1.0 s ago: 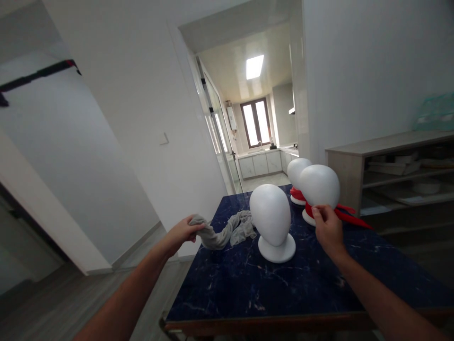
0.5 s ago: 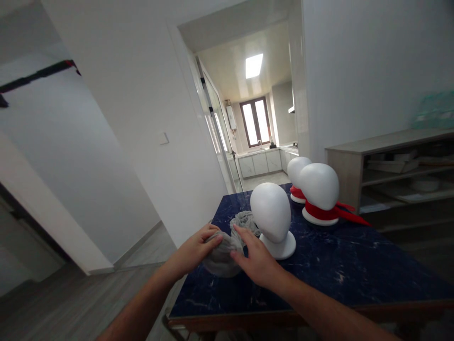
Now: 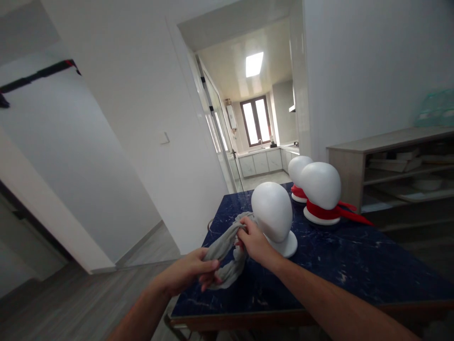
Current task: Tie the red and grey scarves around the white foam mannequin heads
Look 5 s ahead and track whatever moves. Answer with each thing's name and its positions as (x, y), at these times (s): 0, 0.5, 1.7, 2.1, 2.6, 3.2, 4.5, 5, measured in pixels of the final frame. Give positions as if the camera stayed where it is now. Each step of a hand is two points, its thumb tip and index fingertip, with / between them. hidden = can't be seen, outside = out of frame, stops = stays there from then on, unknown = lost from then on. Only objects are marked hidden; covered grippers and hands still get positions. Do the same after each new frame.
grey scarf: (228, 254) (229, 243) (298, 242) (297, 244) (306, 241) (319, 241) (297, 262) (304, 257)
left hand: (221, 260)/(213, 274) (149, 197)/(165, 183) (235, 234)/(237, 225) (290, 258)/(303, 258) (291, 249)/(296, 242) (288, 251)/(289, 242) (283, 245)/(284, 240) unknown
right hand: (233, 233)/(235, 233) (254, 277)/(255, 275) (291, 219)/(295, 225) unknown

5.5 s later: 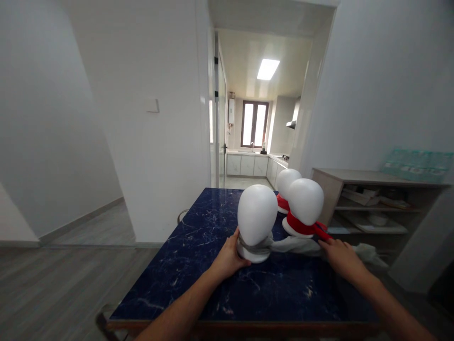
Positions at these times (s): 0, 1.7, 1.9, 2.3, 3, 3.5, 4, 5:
grey scarf: (291, 246) (324, 260) (328, 266) stops
white foam mannequin head: (257, 220) (342, 240) stops
left hand: (250, 266)/(243, 229) (250, 255)/(252, 246) (250, 258)/(252, 247) (257, 261)/(259, 244) (254, 258)/(258, 234) (252, 250)/(258, 232) (252, 249)/(257, 232) (246, 239)/(249, 237)
right hand: (326, 253)/(316, 242) (339, 266)/(337, 252) (352, 277)/(356, 264) (274, 268)/(271, 256) (241, 253)/(238, 244) (242, 246)/(238, 242) (243, 245)/(237, 242) (294, 219)/(290, 209)

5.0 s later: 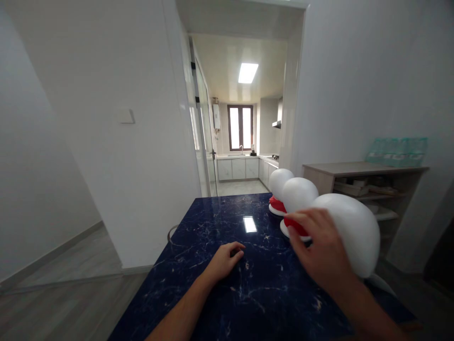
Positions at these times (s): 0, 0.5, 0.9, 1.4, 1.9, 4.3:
grey scarf: (380, 283) (380, 283) (298, 270) (254, 249) (263, 252) (332, 315)
white foam mannequin head: (349, 235) (342, 242) (302, 236) (228, 215) (231, 214) (233, 216)
left hand: (243, 253)/(247, 250) (244, 254)/(247, 253) (240, 248)/(242, 242) (222, 242)/(214, 227) (234, 249)/(217, 226) (236, 254)/(226, 231)
right hand: (292, 227)/(286, 216) (333, 220)/(344, 195) (298, 218)/(308, 189) (218, 202)/(233, 183) (252, 230)/(246, 224) (373, 204)/(366, 214)

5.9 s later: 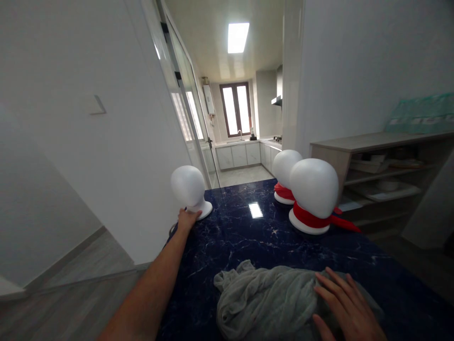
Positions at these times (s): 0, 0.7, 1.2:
grey scarf: (284, 301) (282, 288) (277, 298)
left hand: (201, 211)/(188, 207) (243, 310)/(258, 287) (231, 236)/(231, 230)
right hand: (316, 315)/(311, 290) (322, 303)/(310, 275) unknown

